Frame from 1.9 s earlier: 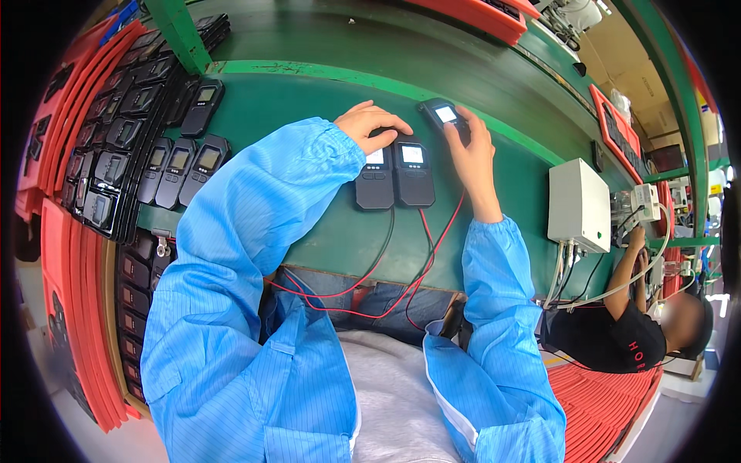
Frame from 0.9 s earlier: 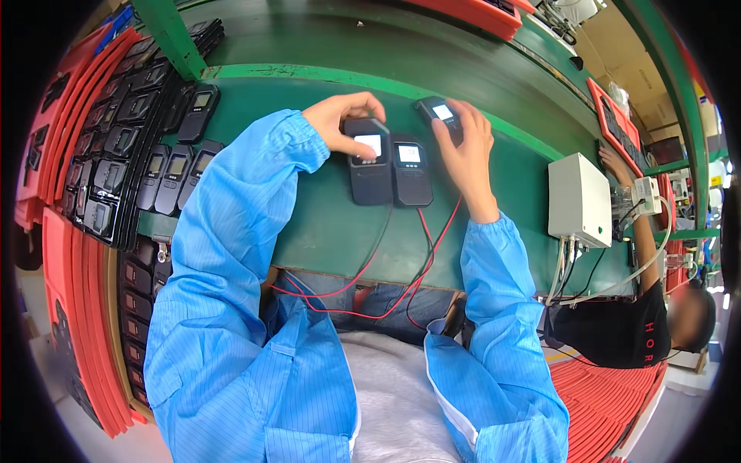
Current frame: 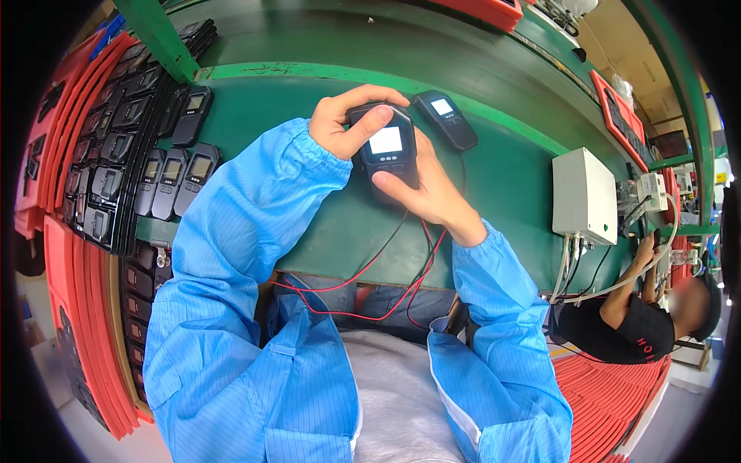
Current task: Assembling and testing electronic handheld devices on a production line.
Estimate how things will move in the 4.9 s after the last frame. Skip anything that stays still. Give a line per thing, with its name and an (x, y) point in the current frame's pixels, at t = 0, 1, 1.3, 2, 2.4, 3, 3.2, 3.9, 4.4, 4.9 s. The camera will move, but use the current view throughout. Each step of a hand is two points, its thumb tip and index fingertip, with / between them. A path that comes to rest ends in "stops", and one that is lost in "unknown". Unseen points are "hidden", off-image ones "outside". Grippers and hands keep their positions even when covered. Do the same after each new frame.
black handheld device: (388, 150) (384, 147) (384, 147) (369, 163) (362, 178) (355, 180) stops
black handheld device: (447, 119) (447, 119) (447, 119) (447, 119) (442, 115) (442, 110) (452, 110) (472, 111) (470, 112) (466, 100)
left hand: (390, 112)/(403, 103) (379, 113)/(384, 104) unknown
right hand: (377, 185)/(378, 139) (382, 168)/(380, 143) (382, 166)/(383, 149) (411, 136)/(403, 123) (437, 124)/(460, 111) (458, 107)/(443, 111) (473, 105)/(453, 111) (484, 107)/(490, 108) (480, 102)/(471, 112) (469, 108)/(466, 119)

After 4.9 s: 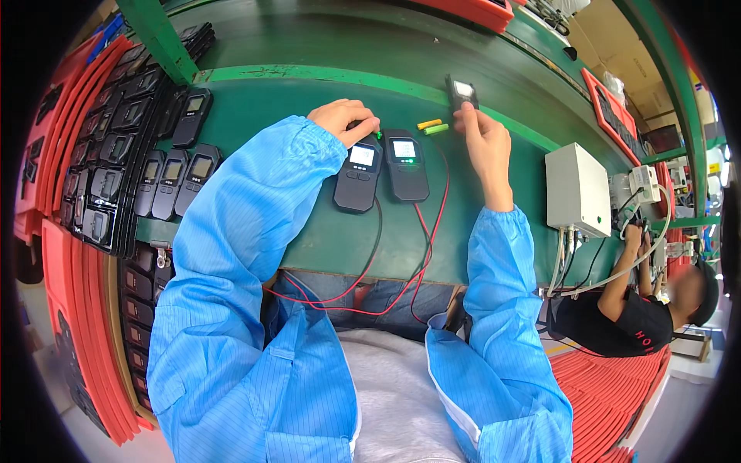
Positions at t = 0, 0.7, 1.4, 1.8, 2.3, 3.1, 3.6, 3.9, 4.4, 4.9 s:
black handheld device: (406, 166) (406, 166) (399, 127) (400, 119) (393, 115) (402, 126) (408, 113) (410, 133) (412, 132) (398, 99)
black handheld device: (462, 100) (553, 108) stops
right hand: (464, 108)/(461, 119) (389, 181)/(398, 124) (389, 162)/(407, 110) (395, 148)/(407, 120) (392, 156)/(399, 127) (371, 172)/(397, 108) (378, 159)/(403, 111) (384, 160)/(403, 123) (381, 169)/(405, 119) (388, 151)/(407, 129)

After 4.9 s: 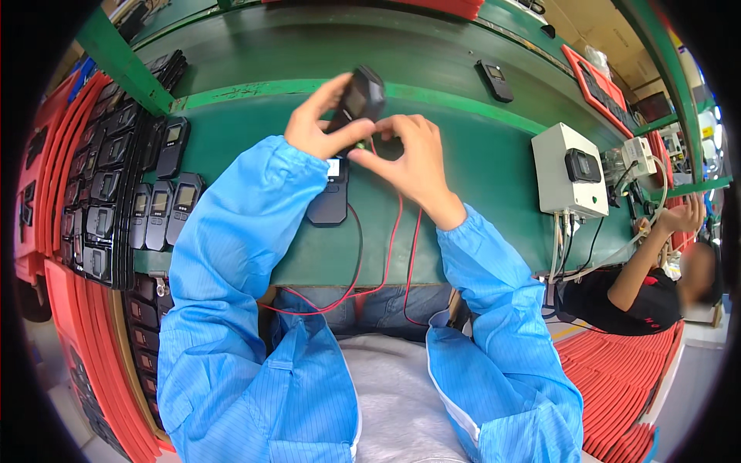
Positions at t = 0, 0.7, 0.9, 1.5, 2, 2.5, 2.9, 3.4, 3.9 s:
black handheld device: (355, 106) (286, 86) (288, 34) stops
black handheld device: (581, 166) (581, 166) (581, 166) (572, 171) (478, 147) (432, 160) stops
left hand: (369, 129)/(349, 79) (302, 138)/(295, 123) (305, 109)/(296, 80) (313, 113)/(301, 85) unknown
right hand: (364, 157)/(380, 132) (380, 137)/(386, 132) (387, 130)/(392, 126) (563, 174)/(582, 155) (472, 151)/(485, 128) outside unknown

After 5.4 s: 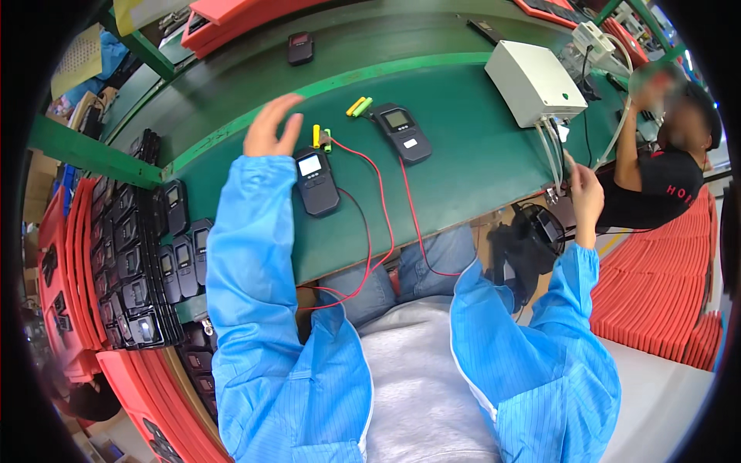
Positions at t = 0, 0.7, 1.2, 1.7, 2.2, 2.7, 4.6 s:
black handheld device: (403, 132) (403, 132) (386, 120) (362, 148) (338, 135) (338, 135) (348, 134)
clear pen with tan grip: (568, 159) (483, 94) (410, 40) (376, 97) (384, 116) (432, 90) (399, 105)
tan pen cap: (566, 153) (487, 139) (404, 78) (350, 131) (331, 149) (318, 100) (334, 116)
left hand: (301, 121)/(297, 98) (356, 133)/(349, 109) (393, 161)/(402, 127) (362, 139)/(347, 127) (345, 152)/(329, 182) (337, 130)/(327, 106) (351, 152)/(333, 112)
right hand: (572, 171)/(574, 166) (501, 135)/(479, 115) (393, 78)/(391, 77) (341, 110)/(344, 123) (369, 91)/(346, 131) (397, 67)/(387, 86) (362, 112)/(381, 129)

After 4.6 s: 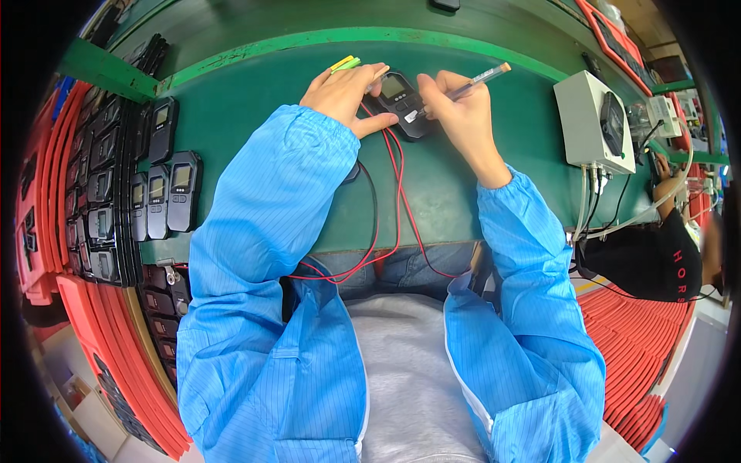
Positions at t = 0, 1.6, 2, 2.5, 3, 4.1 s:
clear pen with tan grip: (463, 89) (464, 88) (468, 87) (508, 82) outside hidden
left hand: (387, 119)/(381, 67) (390, 120)/(379, 72) (386, 119)/(382, 66) (391, 120)/(387, 70) (393, 119)/(386, 71) (401, 110)/(393, 77)
right hand: (419, 80)/(432, 106) (419, 76)/(433, 103) (425, 73)/(432, 99) (487, 38)/(464, 42) outside unknown

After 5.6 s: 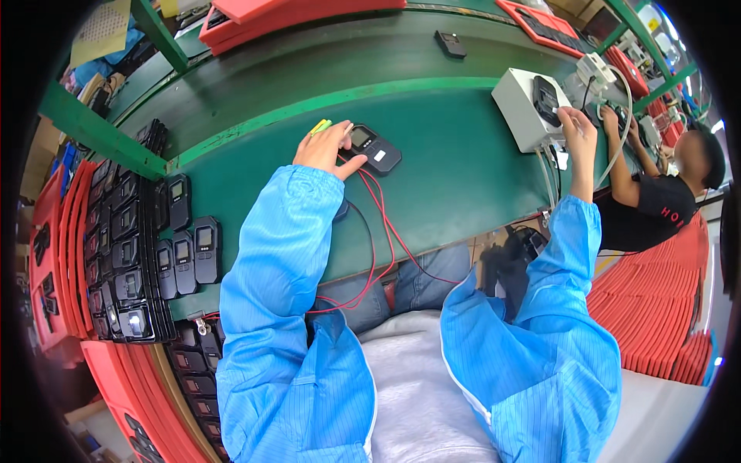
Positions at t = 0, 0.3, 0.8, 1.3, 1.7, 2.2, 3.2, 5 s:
black handheld device: (373, 149) (373, 148) (373, 148) (372, 149) (371, 148) (374, 149) (378, 174) (378, 174)
black handheld device: (546, 100) (546, 100) (546, 100) (514, 131) (483, 114) (430, 123) (384, 132) (384, 132)
clear pen with tan grip: (574, 123) (575, 96) (564, 88) (541, 114) (516, 132) (458, 150) (429, 112) (428, 117)
tan pen cap: (348, 127) (349, 129) (349, 129) (351, 127) (352, 128) (353, 129) (373, 152) (380, 163)
small white label: (556, 110) hidden hidden hidden hidden hidden (398, 142) (398, 142)
left hand: (361, 161)/(348, 128) (358, 159)/(347, 124) (359, 159)/(348, 124) (360, 159)/(349, 124) (361, 160)/(349, 125) (363, 159)/(349, 128) (377, 183)/(376, 135) (385, 191)/(388, 143)
right hand: (563, 110)/(562, 108) (561, 85)/(560, 85) (550, 85)/(556, 78) (523, 110)/(528, 97) (506, 119)/(509, 113) (430, 133)/(439, 130) (402, 101)/(401, 124) (397, 117)/(410, 134)

